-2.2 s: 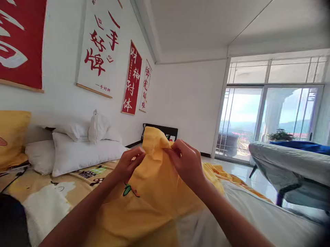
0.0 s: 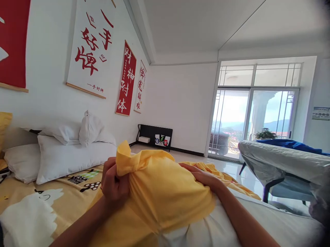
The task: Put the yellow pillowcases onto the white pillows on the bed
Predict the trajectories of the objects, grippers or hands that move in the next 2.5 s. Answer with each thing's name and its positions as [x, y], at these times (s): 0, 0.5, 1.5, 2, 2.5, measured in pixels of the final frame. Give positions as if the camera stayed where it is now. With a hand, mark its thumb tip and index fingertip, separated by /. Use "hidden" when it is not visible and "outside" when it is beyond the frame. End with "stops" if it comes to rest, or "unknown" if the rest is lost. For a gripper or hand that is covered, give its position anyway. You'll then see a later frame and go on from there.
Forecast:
yellow pillowcase with rabbit and carrot print: [157, 192] [156, 175] [153, 179] [155, 176] [147, 180]
left hand: [124, 167]/[124, 168] [122, 145]/[119, 147] [120, 149]/[116, 151] [118, 147]/[115, 147] [123, 154]/[120, 156]
right hand: [183, 174]/[175, 167] [201, 144]/[208, 155] [192, 168]/[198, 172] [211, 157]/[209, 160] [199, 176]/[204, 178]

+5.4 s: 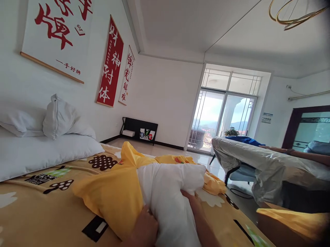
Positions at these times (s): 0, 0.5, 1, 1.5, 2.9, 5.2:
yellow pillowcase with rabbit and carrot print: [118, 189] [162, 135] [161, 175] [167, 176] [168, 201] [165, 168]
white pillow: [168, 199] [148, 177] [163, 220] [165, 229] outside [157, 188]
right hand: [183, 189]/[179, 186] [171, 200]/[156, 182] outside/[149, 244] [203, 215]/[200, 199] [247, 240]/[236, 232] [169, 193]/[167, 198]

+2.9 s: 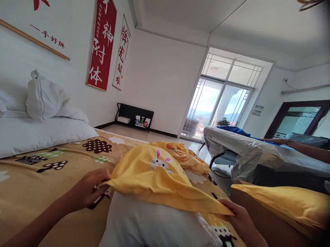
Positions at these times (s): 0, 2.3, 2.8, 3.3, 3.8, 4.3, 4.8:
yellow pillowcase with rabbit and carrot print: [157, 178] [157, 152] [157, 147] [152, 154] [155, 155] [155, 158] [157, 152]
white pillow: [155, 223] [148, 169] [152, 165] [146, 174] [147, 172] [146, 183] [154, 187]
left hand: [111, 179]/[110, 183] [136, 156]/[138, 159] [144, 159]/[147, 163] [144, 165]/[142, 169] [140, 167]/[139, 172] [151, 170]/[148, 175] [164, 172]/[157, 179]
right hand: [219, 207]/[211, 202] [159, 173]/[157, 176] unknown

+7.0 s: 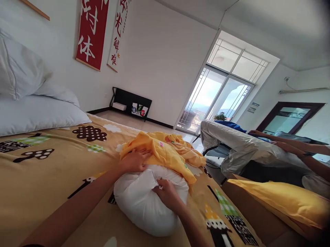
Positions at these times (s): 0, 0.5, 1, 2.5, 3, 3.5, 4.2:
yellow pillowcase with rabbit and carrot print: [160, 154] [157, 150] [158, 153] [163, 152] [158, 158] [147, 160] [138, 152]
white pillow: [150, 196] [153, 185] [152, 187] [171, 189] [168, 193] [160, 204] [131, 201]
left hand: [145, 167]/[153, 154] [144, 158]/[145, 157] [144, 158]/[147, 157] [152, 165]/[155, 162] [136, 179]/[139, 178] [115, 199]/[115, 198] [160, 167]/[164, 164]

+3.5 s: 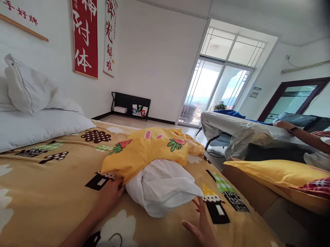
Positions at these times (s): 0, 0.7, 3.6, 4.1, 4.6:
yellow pillowcase with rabbit and carrot print: [147, 151] [136, 143] [139, 140] [132, 134] [65, 141]
white pillow: [161, 185] [134, 179] [132, 177] [108, 173] [107, 158]
left hand: [123, 183]/[124, 183] [155, 152]/[159, 150] [164, 181]/[158, 190] unknown
right hand: [184, 210]/[195, 191] [131, 198]/[127, 194] unknown

